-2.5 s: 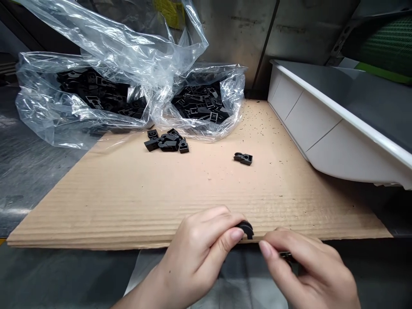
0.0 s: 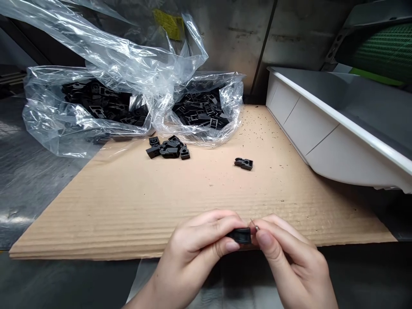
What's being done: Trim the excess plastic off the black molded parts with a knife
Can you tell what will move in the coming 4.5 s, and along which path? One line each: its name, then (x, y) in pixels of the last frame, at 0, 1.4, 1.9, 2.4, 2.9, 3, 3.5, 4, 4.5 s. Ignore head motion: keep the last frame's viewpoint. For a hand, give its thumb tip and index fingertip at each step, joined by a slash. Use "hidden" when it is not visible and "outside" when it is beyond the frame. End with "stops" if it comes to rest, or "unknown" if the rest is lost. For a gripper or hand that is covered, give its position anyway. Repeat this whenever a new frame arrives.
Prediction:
black molded clip with rounded end: (240, 235) (241, 233) (241, 232) (240, 232) (241, 231) (241, 229) (239, 225) (240, 222) (240, 220)
small metal trimming knife: (256, 228) (267, 253) (254, 243) (274, 242) (283, 261) (281, 252) (283, 262) (276, 263) (280, 259)
left hand: (237, 241)/(255, 237) (235, 237)/(251, 233) (238, 239)/(256, 235) (238, 238)/(257, 235) (237, 236)/(257, 227) (236, 234)/(256, 226) (237, 233)/(255, 224) (239, 230)/(251, 222) (238, 230)/(248, 228)
right hand: (258, 234)/(241, 238) (255, 256)/(244, 262) (250, 251)/(238, 246) (262, 247)/(253, 240) (255, 241)/(253, 245) (258, 239)/(255, 246) (257, 241)/(251, 237) (256, 233)/(251, 233) (256, 232)/(251, 229)

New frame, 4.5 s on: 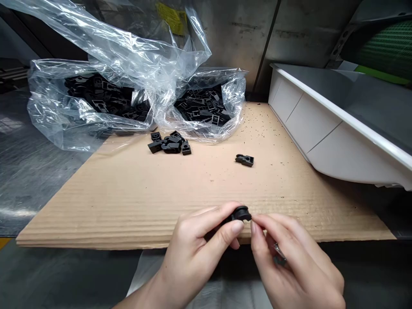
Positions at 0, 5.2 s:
black molded clip with rounded end: (244, 160) (237, 224)
right hand: (255, 226)/(251, 222) (293, 115)/(297, 111)

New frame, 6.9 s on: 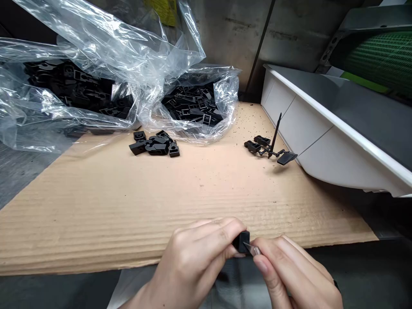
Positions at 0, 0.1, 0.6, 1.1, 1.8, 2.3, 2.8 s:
small metal trimming knife: (254, 250) (254, 249) (266, 250) hidden hidden hidden hidden
black molded clip with rounded end: (242, 242) (243, 242) (237, 240) (238, 239) (228, 232) (230, 236) (232, 242)
left hand: (238, 238)/(250, 237) (236, 239)/(250, 237) (229, 237)/(246, 232) (232, 238)/(249, 238) (234, 245)/(236, 229) (236, 238)/(249, 237) (236, 247)/(249, 251)
right hand: (258, 257)/(251, 252) (261, 254)/(253, 250) (267, 254)/(254, 246) (249, 259)/(239, 272) (273, 248)/(261, 243) (251, 246)/(241, 240) (252, 256)/(242, 248)

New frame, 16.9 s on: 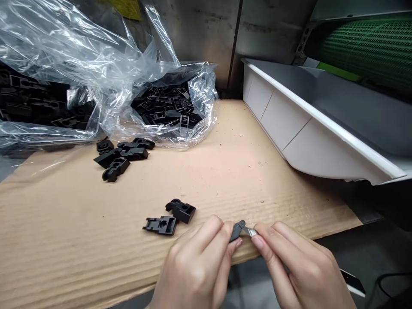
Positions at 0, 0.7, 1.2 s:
small metal trimming knife: (251, 232) (252, 212) (260, 233)
left hand: (228, 239)/(240, 235) (229, 240)/(238, 236) (221, 221)/(230, 235)
right hand: (264, 237)/(253, 235) (245, 220)/(241, 213) (282, 246)/(264, 227)

